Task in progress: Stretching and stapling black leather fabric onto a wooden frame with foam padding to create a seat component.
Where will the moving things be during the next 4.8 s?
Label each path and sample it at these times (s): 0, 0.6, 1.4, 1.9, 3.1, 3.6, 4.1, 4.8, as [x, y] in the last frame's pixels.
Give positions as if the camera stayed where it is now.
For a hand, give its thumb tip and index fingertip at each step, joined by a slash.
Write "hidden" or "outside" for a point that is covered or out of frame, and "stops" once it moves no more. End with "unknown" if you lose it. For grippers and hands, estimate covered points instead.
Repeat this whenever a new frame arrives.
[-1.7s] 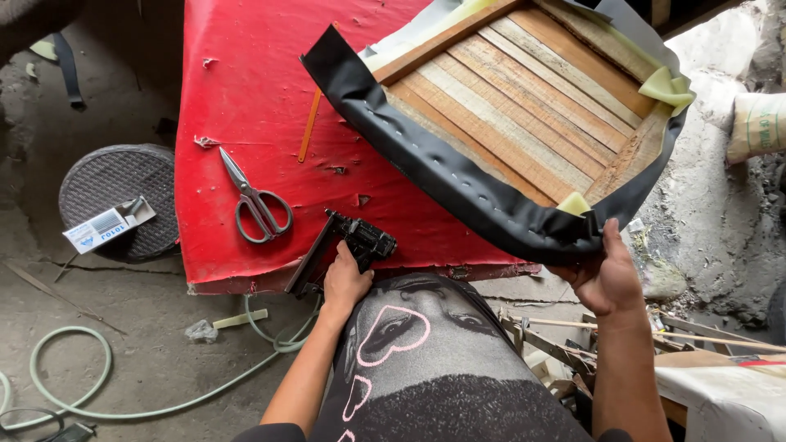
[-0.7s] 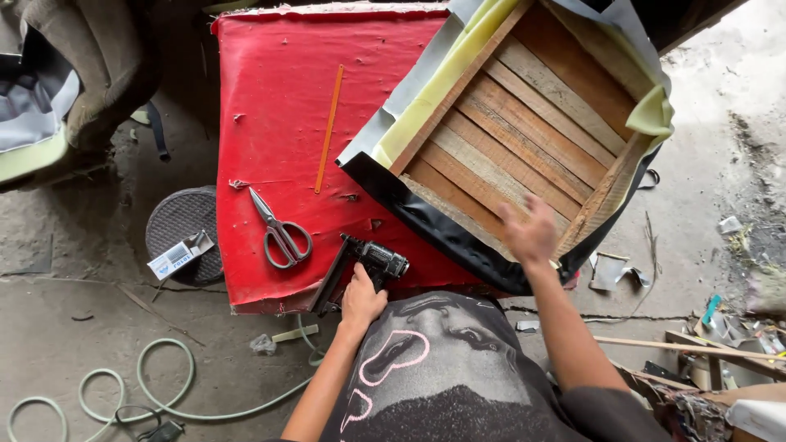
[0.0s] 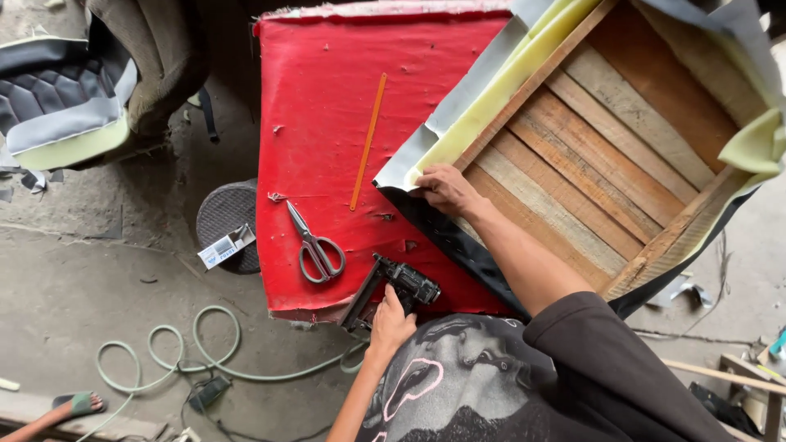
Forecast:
wooden seat frame with foam and black leather cover: [592, 150] [598, 165] [587, 177] [587, 177] [611, 183] [650, 204] [631, 198] [603, 187]
black pneumatic staple gun: [393, 291] [400, 247] [406, 289] [400, 287] [420, 304] stops
left hand: [414, 317]/[388, 285] [402, 275]/[398, 278] [415, 308]/[394, 280] [414, 307]/[392, 274] [519, 308]/[476, 295] [487, 226]/[463, 198] [550, 286]/[542, 266] [544, 317]/[544, 314]
right hand: [414, 193]/[424, 193] [410, 187]/[424, 190] [496, 192]/[496, 188] [601, 378]/[608, 376] [779, 146]/[736, 169] unknown

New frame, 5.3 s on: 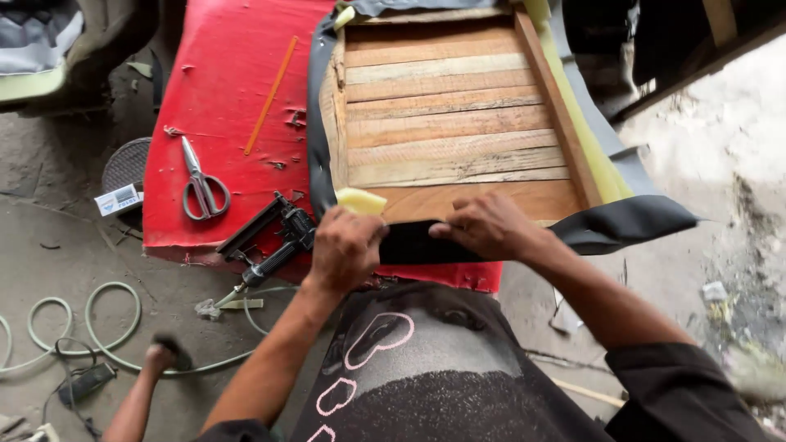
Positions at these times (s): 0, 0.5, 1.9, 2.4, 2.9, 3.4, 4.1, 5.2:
wooden seat frame with foam and black leather cover: [461, 129] [441, 56] outside outside [440, 76] [400, 127] [377, 180] [421, 115]
left hand: [385, 226]/[383, 227] [350, 33]/[345, 57] outside outside [414, 148]/[375, 45] [352, 215]/[305, 121] [292, 243]/[322, 220] [335, 238]/[313, 232]
right hand: [436, 233]/[463, 233] [418, 72]/[479, 63] outside outside [432, 37]/[491, 69] [407, 122]/[458, 153] [353, 231]/[388, 246] [374, 216]/[398, 221]

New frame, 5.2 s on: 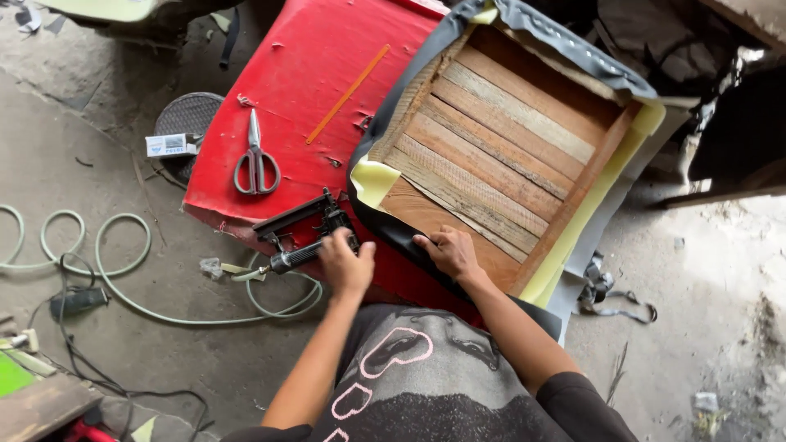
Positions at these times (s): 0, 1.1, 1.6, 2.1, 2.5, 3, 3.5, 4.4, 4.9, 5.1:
wooden seat frame with foam and black leather cover: [497, 160] [485, 167] [487, 166] [487, 170] [489, 169] [493, 164] [511, 148] [490, 157] [483, 163] [482, 158]
black pneumatic staple gun: [307, 232] [403, 268] [363, 274] [319, 244] [323, 249] [323, 249] [323, 249] [321, 250] [323, 259] [354, 279]
left hand: [370, 247]/[351, 234] [399, 301]/[402, 285] [362, 306]/[359, 295] [340, 272]/[312, 244] [424, 274]/[437, 236] [449, 244]/[454, 244] [496, 205]/[506, 207] [344, 206]/[328, 196] [338, 277]/[316, 251] [365, 297]/[369, 290]
right hand: [415, 238]/[435, 249] [406, 240]/[424, 249] [409, 238]/[425, 248] [442, 293]/[467, 287] [442, 281]/[462, 287] [464, 261]/[483, 278] [500, 217]/[512, 240] [437, 240]/[457, 254] [427, 250]/[446, 260] [428, 248]/[444, 258]

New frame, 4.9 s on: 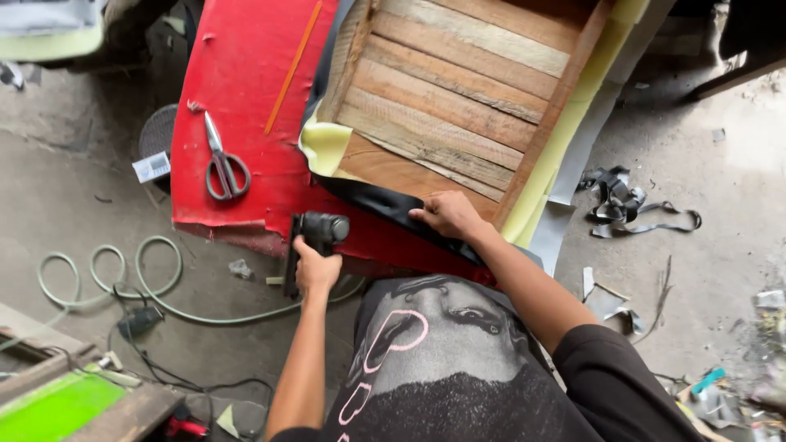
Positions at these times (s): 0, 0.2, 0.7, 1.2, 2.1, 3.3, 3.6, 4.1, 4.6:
wooden seat frame with foam and black leather cover: [448, 104] [448, 100] [452, 101] [449, 99] [433, 104] [417, 115] [421, 110] [422, 108] [430, 105]
black pneumatic staple gun: [314, 243] [343, 257] [389, 238] [373, 254] [330, 278] [393, 235] [412, 236] [421, 257] [438, 273]
left hand: [334, 257]/[306, 237] [355, 273]/[358, 265] [394, 266]/[396, 258] [375, 283]/[380, 276] [361, 275]/[353, 272] [386, 266]/[388, 271] [394, 274]/[398, 280] [402, 292]/[405, 288] [410, 309]/[413, 299]
right hand: [411, 212]/[434, 217] [411, 210]/[432, 215] [411, 210]/[428, 217] [414, 213]/[432, 216] [444, 196]/[474, 212] [401, 217]/[418, 226] [400, 217]/[415, 226] [400, 216]/[415, 224] [419, 237]/[430, 225]

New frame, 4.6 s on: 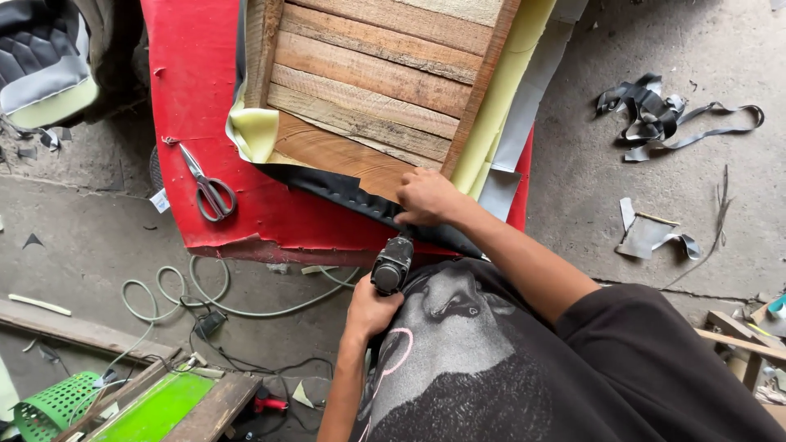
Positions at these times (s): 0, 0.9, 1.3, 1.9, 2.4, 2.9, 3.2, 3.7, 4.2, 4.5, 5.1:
wooden seat frame with foam and black leather cover: [375, 83] [386, 64] [395, 92] [393, 95] [307, 95] [314, 101] [367, 92] [408, 90] [419, 94] stops
black pneumatic staple gun: [391, 270] [276, 297] [182, 246] [148, 277] [148, 277] [148, 277] [231, 229] [264, 235] [320, 254] [333, 251] [330, 279]
left hand: [392, 299]/[396, 287] [319, 298]/[304, 275] [275, 244]/[250, 219] [338, 204]/[340, 195] [264, 156]/[266, 152] [245, 162]/[240, 159] [284, 227]/[256, 212] [288, 249]/[265, 232] [338, 273]/[338, 269] [347, 273]/[349, 261] [347, 303]/[349, 293]
right hand: [396, 222]/[407, 207] [363, 226]/[368, 172] [420, 239]/[432, 196] [345, 217]/[355, 209] [289, 160]/[318, 167] [295, 173]/[323, 180] [326, 204]/[356, 198] [345, 208]/[368, 202] [342, 208]/[366, 205] [342, 204]/[365, 204] [387, 228]/[405, 212]

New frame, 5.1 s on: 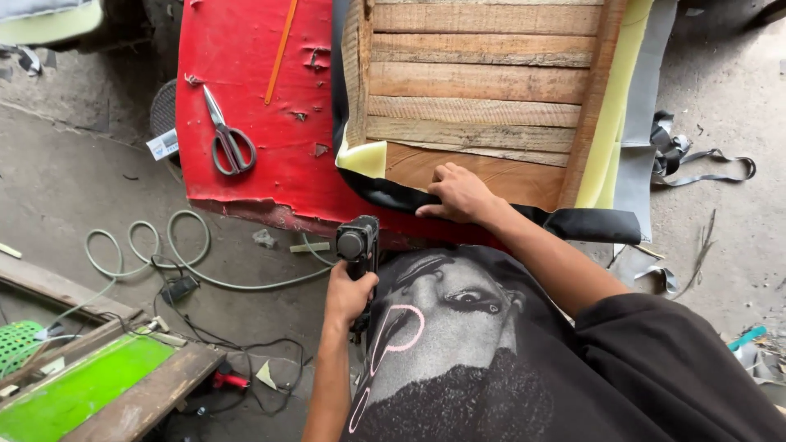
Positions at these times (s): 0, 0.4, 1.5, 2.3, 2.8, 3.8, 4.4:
wooden seat frame with foam and black leather cover: [481, 83] [477, 87] [480, 80] [475, 76] [471, 95] [473, 87] [467, 93]
black pneumatic staple gun: [357, 254] [368, 257] [409, 227] [284, 215] [303, 199] stops
left hand: [371, 282]/[373, 273] [379, 282]/[378, 276] [413, 260]/[415, 252] [301, 236]/[286, 221] [333, 221]/[307, 196] [425, 201]/[425, 201] [434, 179]/[433, 176]
right hand: [419, 213]/[438, 200] [416, 201]/[440, 198] [413, 188]/[436, 190] [382, 218]/[404, 187] [377, 226]/[410, 213] [420, 217]/[441, 234] [435, 190]/[450, 216]

